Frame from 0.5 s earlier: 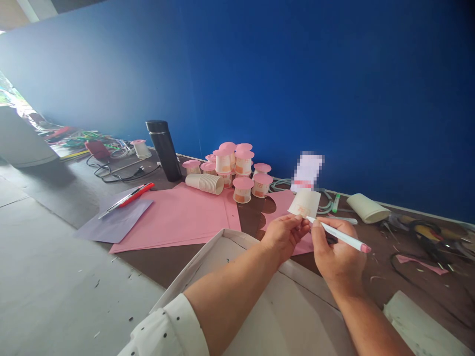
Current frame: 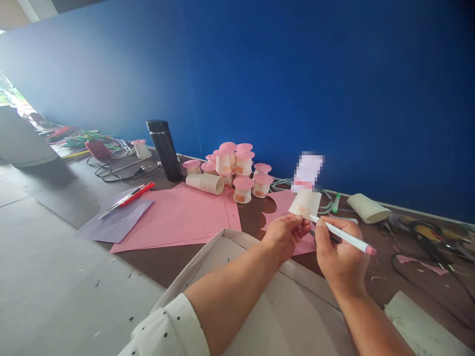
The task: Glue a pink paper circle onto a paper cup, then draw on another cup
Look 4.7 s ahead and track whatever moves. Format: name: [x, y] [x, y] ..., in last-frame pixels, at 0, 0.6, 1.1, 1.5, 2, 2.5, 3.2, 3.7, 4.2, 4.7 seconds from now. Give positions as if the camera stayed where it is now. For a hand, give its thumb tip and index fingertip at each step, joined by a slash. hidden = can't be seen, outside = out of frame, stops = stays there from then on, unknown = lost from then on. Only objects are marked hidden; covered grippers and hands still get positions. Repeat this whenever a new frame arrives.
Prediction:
left hand: [303, 215]/[304, 217] [309, 214]/[307, 219] [312, 216]/[310, 220] [315, 217]/[312, 222] [315, 217]/[313, 223] [320, 221]/[316, 225] [316, 219]/[312, 224] stops

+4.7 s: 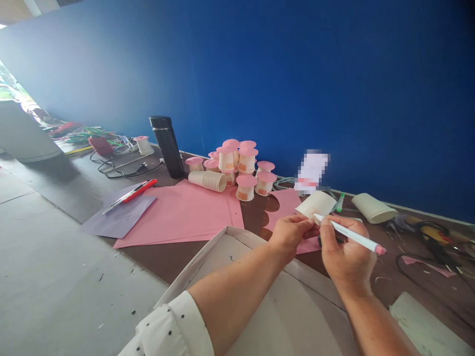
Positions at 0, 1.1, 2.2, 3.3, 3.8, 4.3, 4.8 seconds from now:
white marker with pink end: [349, 232] [362, 235] [346, 233] [351, 234] [344, 232] stops
right hand: [324, 220]/[327, 220] [334, 220]/[339, 217] [324, 222]/[325, 221] [326, 221]/[329, 220] [322, 222]/[324, 221] [324, 221]/[327, 220] [326, 219]/[329, 218]

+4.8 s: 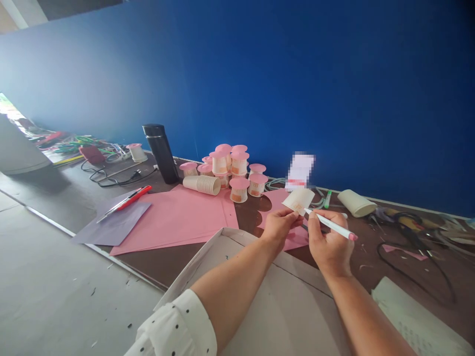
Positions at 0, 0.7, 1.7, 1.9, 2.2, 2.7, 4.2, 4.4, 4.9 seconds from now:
white paper cup: [298, 201] [300, 195] [297, 192] [296, 189] [298, 192] [298, 191] [295, 193] stops
white marker with pink end: [330, 223] [322, 219] [322, 217] [327, 218] [321, 217] [329, 207] [318, 208] stops
left hand: [302, 209]/[302, 212] [303, 205]/[305, 207] [302, 202]/[303, 203] [299, 199]/[301, 200] [302, 203]/[303, 204] [299, 201]/[300, 203] [299, 206]/[300, 208] stops
right hand: [312, 214]/[314, 213] [308, 211]/[310, 207] [308, 209]/[310, 205] [312, 209]/[316, 203] [309, 208]/[313, 205] [315, 196]/[318, 195] [304, 202]/[305, 202] stops

